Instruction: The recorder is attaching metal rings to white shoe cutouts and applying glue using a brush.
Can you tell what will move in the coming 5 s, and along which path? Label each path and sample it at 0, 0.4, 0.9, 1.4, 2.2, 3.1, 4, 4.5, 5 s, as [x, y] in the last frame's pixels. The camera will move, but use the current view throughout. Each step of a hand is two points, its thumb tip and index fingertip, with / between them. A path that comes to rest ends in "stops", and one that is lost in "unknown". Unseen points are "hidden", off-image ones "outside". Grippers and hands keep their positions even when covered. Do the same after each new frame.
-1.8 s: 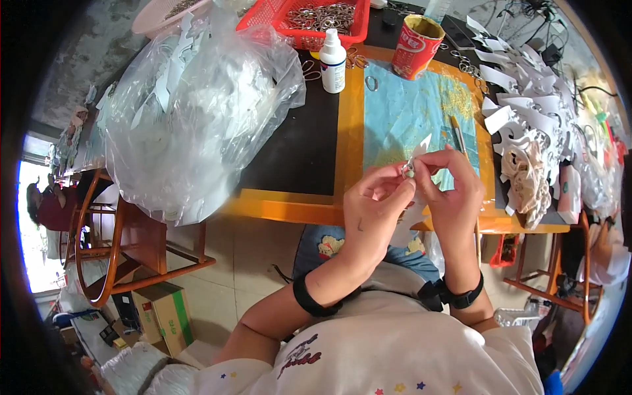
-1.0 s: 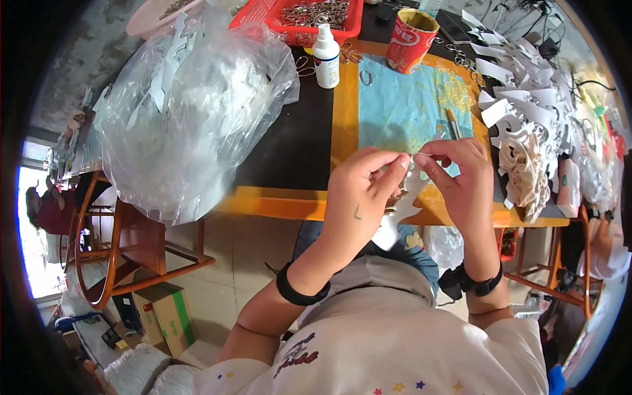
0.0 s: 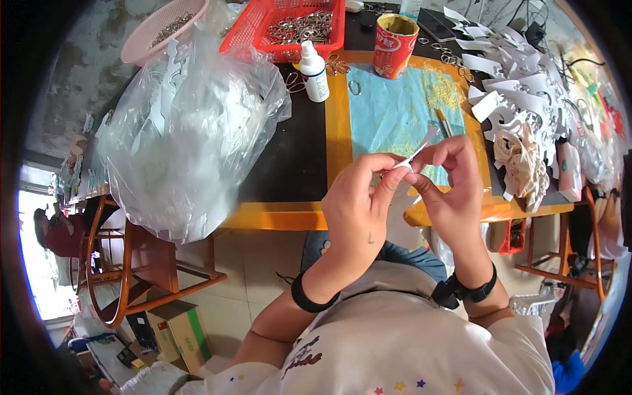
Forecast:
white shoe cutout with metal rings: [403, 196] [399, 191] [400, 190] [408, 195] [407, 186] [398, 176] [402, 199] [402, 201] [412, 188]
left hand: [401, 168]/[390, 165] [388, 167]/[380, 168] [391, 164]/[374, 148] [389, 165]/[385, 154] [404, 184]/[399, 172] [398, 182]/[395, 162] [402, 175]/[399, 168] [399, 177]/[398, 174] [401, 178]/[400, 169]
right hand: [404, 176]/[431, 158] [406, 166]/[434, 145] [405, 150]/[430, 113] [412, 173]/[403, 179] [411, 171]/[407, 169] [418, 170]/[420, 163] [423, 167]/[428, 152] [413, 181]/[410, 169] [418, 172]/[421, 171]

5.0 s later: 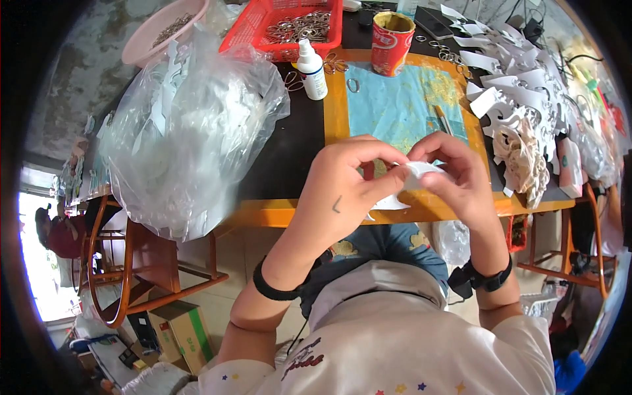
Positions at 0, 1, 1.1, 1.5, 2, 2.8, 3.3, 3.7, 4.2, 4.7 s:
white shoe cutout with metal rings: [410, 181] [396, 205] [381, 206] [360, 187] [354, 192] [352, 187] [362, 202] [367, 198] [370, 194] [381, 169]
left hand: [399, 171]/[398, 162] [374, 183]/[417, 160] [372, 173]/[412, 157] [372, 219]/[382, 203] [372, 221]/[372, 217] [372, 222]/[376, 201] [352, 227]/[338, 226] [392, 232]/[379, 209] [385, 212]/[382, 197] [385, 195]/[374, 197]
right hand: [415, 165]/[419, 164] [421, 217]/[416, 192] [402, 225]/[400, 212] [384, 231]/[383, 212] [379, 234]/[378, 219] [384, 235]/[378, 225] [392, 225]/[385, 222] [388, 222]/[380, 210] [393, 205]/[381, 206] [396, 180]/[392, 192]

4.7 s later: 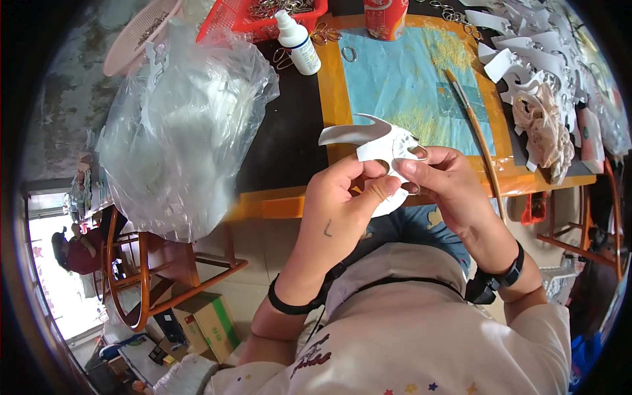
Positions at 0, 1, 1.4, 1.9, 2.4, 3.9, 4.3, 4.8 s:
white shoe cutout with metal rings: [387, 148] [374, 150] [371, 154] [363, 162] [357, 163] [361, 166] [356, 160] [359, 156]
left hand: [393, 178]/[382, 181] [383, 172]/[379, 169] [391, 174]/[387, 158] [387, 167]/[397, 169] [382, 162]/[387, 162] [387, 170]/[388, 167] [380, 164]/[384, 163] [380, 158]/[386, 160]
right hand: [404, 161]/[402, 174] [387, 198]/[388, 191] [387, 196]/[395, 197] [386, 211]/[396, 217] [408, 178]/[413, 194] [406, 171]/[412, 183] [392, 190]/[390, 204] [382, 201]/[382, 214]

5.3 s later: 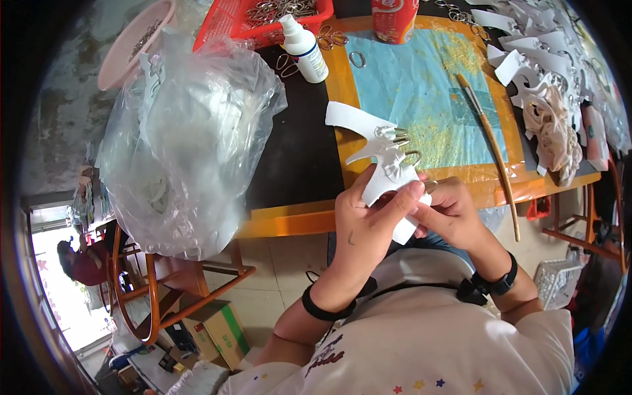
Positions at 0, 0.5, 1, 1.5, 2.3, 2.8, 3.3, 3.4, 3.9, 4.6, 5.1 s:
white shoe cutout with metal rings: [390, 168] [395, 183] [401, 188] [403, 193] [407, 193] [402, 189] [397, 183] [401, 185] [422, 182] [431, 186] [423, 189]
left hand: [416, 187]/[414, 176] [415, 202]/[420, 192] [410, 208]/[418, 201] [411, 220]/[412, 211] [424, 215]/[420, 214] [425, 211]/[423, 205] [418, 204]/[420, 195] [422, 210]/[423, 198] [429, 223]/[427, 210] [419, 215]/[411, 210] [413, 216]/[410, 206]
right hand: [406, 210]/[408, 224] [411, 243]/[410, 245] [417, 236]/[414, 227] [417, 235]/[418, 230] [417, 235]/[419, 230] [412, 234]/[416, 238] [411, 244]/[416, 229] [416, 247]/[413, 224] [423, 203]/[425, 195] [424, 202]/[415, 183] [432, 186]/[423, 179]

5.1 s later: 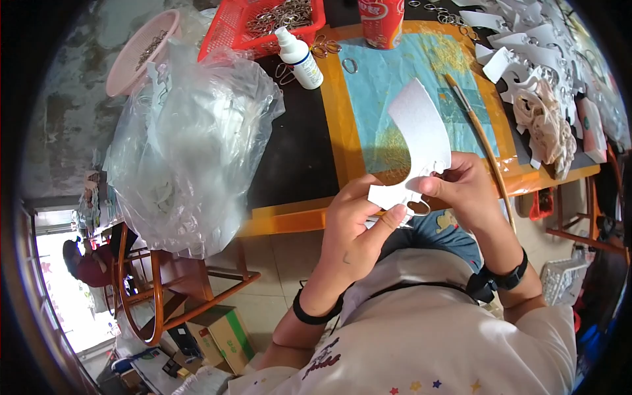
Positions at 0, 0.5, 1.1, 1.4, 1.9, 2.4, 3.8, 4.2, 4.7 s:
white shoe cutout with metal rings: [413, 184] [414, 184] [366, 175] [365, 179] [361, 182] [393, 173] [394, 179] [385, 170] [401, 177]
left hand: [404, 209]/[401, 201] [413, 213]/[413, 198] [379, 182]/[373, 162] [390, 183]/[388, 175] [390, 179]/[385, 179] [439, 224]/[439, 208] [402, 202]/[410, 174] [409, 205]/[415, 176] [356, 157]/[347, 141]
right hand: [420, 179]/[413, 174] [442, 139]/[428, 170] [408, 205]/[407, 207] [403, 199]/[418, 208] [411, 195]/[417, 204] [455, 141]/[448, 143] [440, 220]/[438, 186] [443, 223]/[438, 189] [466, 189]/[475, 166]

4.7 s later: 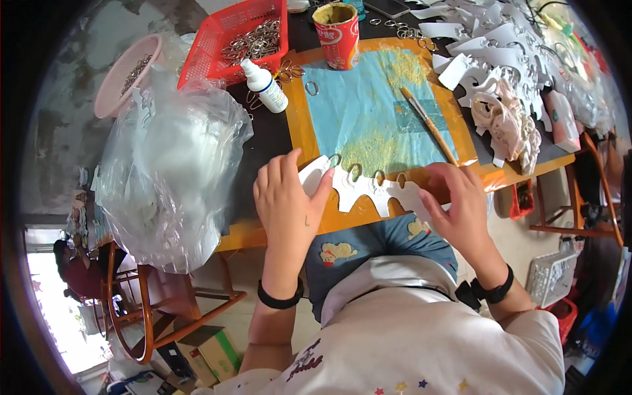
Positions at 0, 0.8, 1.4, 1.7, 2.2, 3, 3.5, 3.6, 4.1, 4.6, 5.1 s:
white shoe cutout with metal rings: [363, 189] [500, 35] [477, 34] hidden hidden hidden hidden hidden hidden hidden hidden
white notched shoe cutout: hidden hidden hidden hidden [150, 180] [125, 192] [345, 225] [366, 208] [368, 162] [381, 162] [372, 152]
wooden glue brush: [444, 148] [444, 148] [444, 148] [444, 148] [444, 148] [444, 148] [444, 148] [444, 148] [444, 148] [444, 148] [463, 138]
left hand: [318, 173]/[308, 160] [349, 171]/[339, 151] [165, 217]/[153, 209] [166, 189]/[157, 187] [165, 192]/[161, 189] [124, 198]/[120, 201] [339, 178]/[351, 197] [358, 183]/[366, 198] [344, 196]/[339, 175] [348, 191]/[328, 151] [344, 188]/[343, 169]
right hand: [425, 195]/[431, 171] [520, 41]/[518, 35] [510, 61]/[509, 41] [512, 57]/[514, 36] [518, 58]/[514, 31] [513, 94]/[498, 63] [420, 139]/[360, 97] [400, 167]/[349, 143] [398, 135]/[401, 120] [431, 141]/[443, 136] [477, 141]/[473, 127]

